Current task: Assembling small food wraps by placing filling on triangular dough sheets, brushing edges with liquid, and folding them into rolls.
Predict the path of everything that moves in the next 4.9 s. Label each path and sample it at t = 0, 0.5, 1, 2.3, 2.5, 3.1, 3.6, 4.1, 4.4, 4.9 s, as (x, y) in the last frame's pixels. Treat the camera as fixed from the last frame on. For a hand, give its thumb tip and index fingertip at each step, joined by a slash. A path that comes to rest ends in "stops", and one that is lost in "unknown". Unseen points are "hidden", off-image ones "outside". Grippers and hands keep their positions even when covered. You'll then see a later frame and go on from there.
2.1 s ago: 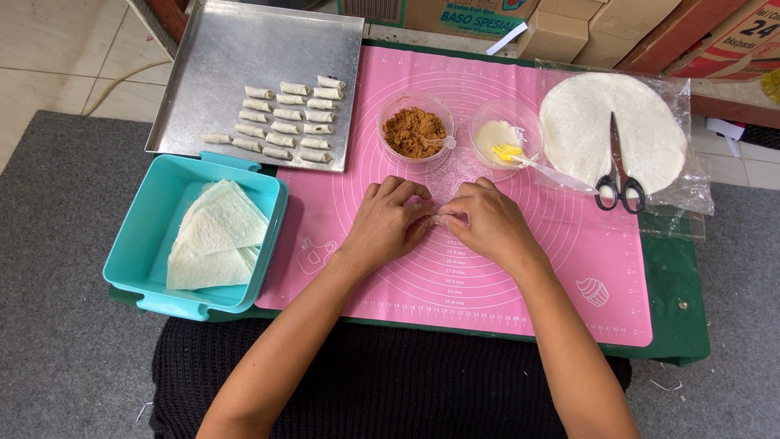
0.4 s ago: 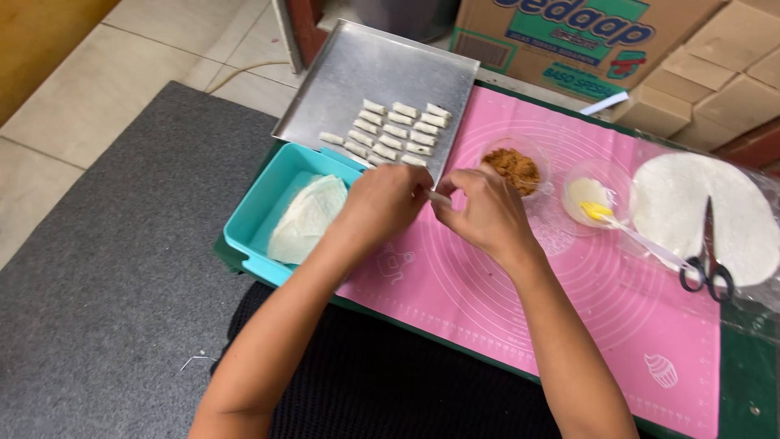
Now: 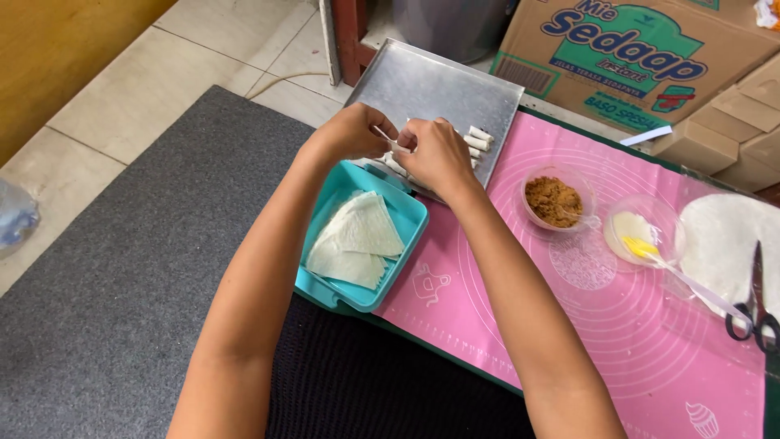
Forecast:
small rolled dough wrap: (397, 146) (378, 140) stops
triangular dough sheet: hidden hidden hidden (383, 216) (447, 239) (580, 279) (564, 285) (561, 288) (561, 287) (562, 281)
left hand: (386, 153)/(396, 144) (366, 137)/(375, 134) (367, 143)/(375, 139) (381, 221)/(382, 205) (428, 225)/(435, 221) (576, 272)/(577, 247) (526, 289)/(537, 289) stops
right hand: (394, 153)/(403, 148) (379, 144)/(383, 141) (381, 145)/(385, 141) (397, 190)/(393, 193) (452, 215)/(449, 209) (605, 266)/(590, 252) (572, 312)/(566, 302) (546, 327)/(533, 316) (544, 326)/(528, 311) (545, 326)/(532, 306)

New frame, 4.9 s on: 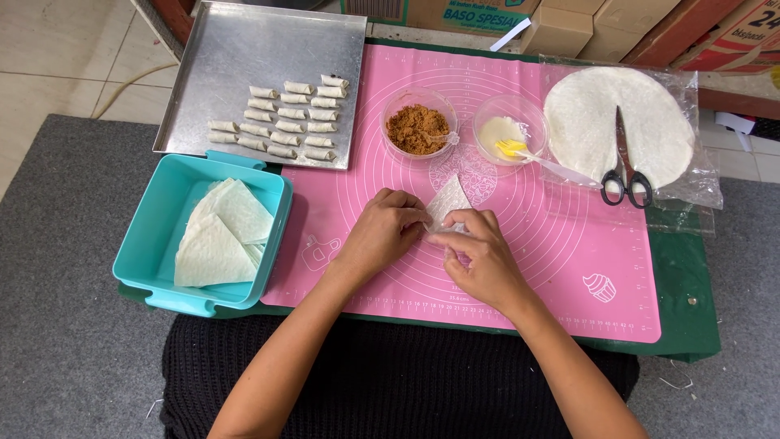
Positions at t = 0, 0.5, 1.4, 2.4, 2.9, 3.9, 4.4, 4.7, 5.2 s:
small clear plastic spoon: (442, 137) (442, 137) (442, 137) (441, 133) (440, 142) (440, 133) (440, 130) (425, 138) (431, 136)
left hand: (419, 229)/(427, 221) (422, 235)/(432, 230) (423, 235)/(429, 229) (395, 145)/(382, 137) stops
right hand: (449, 254)/(430, 240) (458, 240)/(453, 236) (461, 234)/(461, 228) (455, 137)/(454, 136) (458, 143)/(456, 141) (462, 131)/(456, 137) (459, 130)/(454, 136) (440, 138)/(434, 142) (454, 134)/(444, 138)

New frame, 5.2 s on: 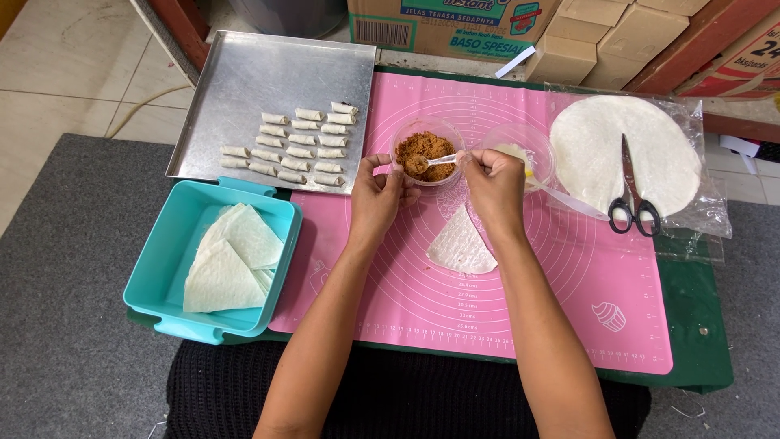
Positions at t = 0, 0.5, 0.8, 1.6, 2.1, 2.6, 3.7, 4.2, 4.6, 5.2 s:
small clear plastic spoon: (438, 161) (437, 158) (435, 159) (431, 160) (428, 162) (439, 156) (488, 238) (483, 254) (479, 254) (492, 230)
left hand: (397, 169)/(389, 159) (397, 167)/(389, 159) (398, 167)/(390, 159) (399, 168)/(391, 160) (396, 168)/(390, 159) (396, 168)/(389, 160) (434, 241)/(442, 230) stops
right hand: (460, 160)/(450, 164) (460, 158)/(453, 155) (452, 156)/(448, 157) (451, 159)/(442, 163) (447, 160)/(441, 166) (463, 154)/(454, 161) (513, 241)/(505, 240) (500, 258)/(498, 258) (499, 262)/(496, 261) (523, 236)/(514, 235)

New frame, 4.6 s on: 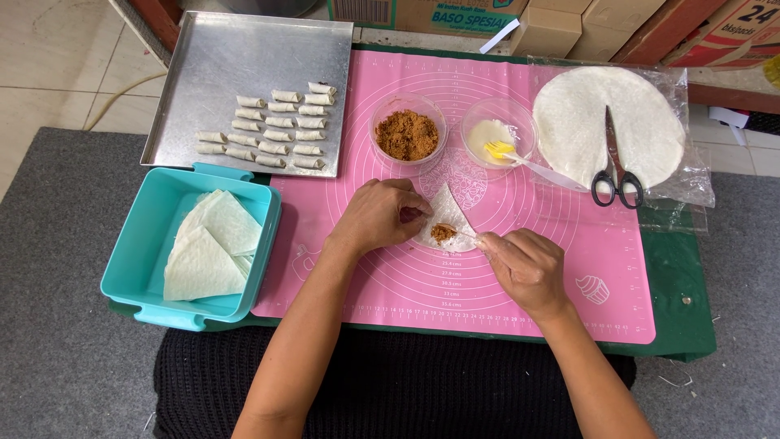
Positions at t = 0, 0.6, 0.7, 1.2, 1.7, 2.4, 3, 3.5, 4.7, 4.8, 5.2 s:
small clear plastic spoon: (463, 234) (475, 209) (472, 190) (417, 140) stops
yellow silicone pastry brush: (531, 166) (531, 166) (531, 166) (531, 166) (531, 166) (542, 163) (594, 170) (596, 158) (507, 185) stops
left hand: (420, 225)/(427, 213) (419, 227)/(427, 215) (420, 228)/(428, 216) (419, 226)/(427, 212) (436, 215)/(441, 204) (464, 173)/(471, 170) (466, 173)/(469, 177) (452, 185)/(468, 170) (418, 226)/(427, 218) stops
right hand: (483, 241)/(481, 240) (506, 214)/(497, 214) (503, 190)/(493, 189) (422, 140)/(421, 147) (487, 205)/(487, 207) (551, 173)/(557, 158) (608, 169)/(616, 151) (631, 161)/(635, 147) (539, 185)/(543, 175) (537, 185)/(540, 177) (533, 184)/(537, 181)

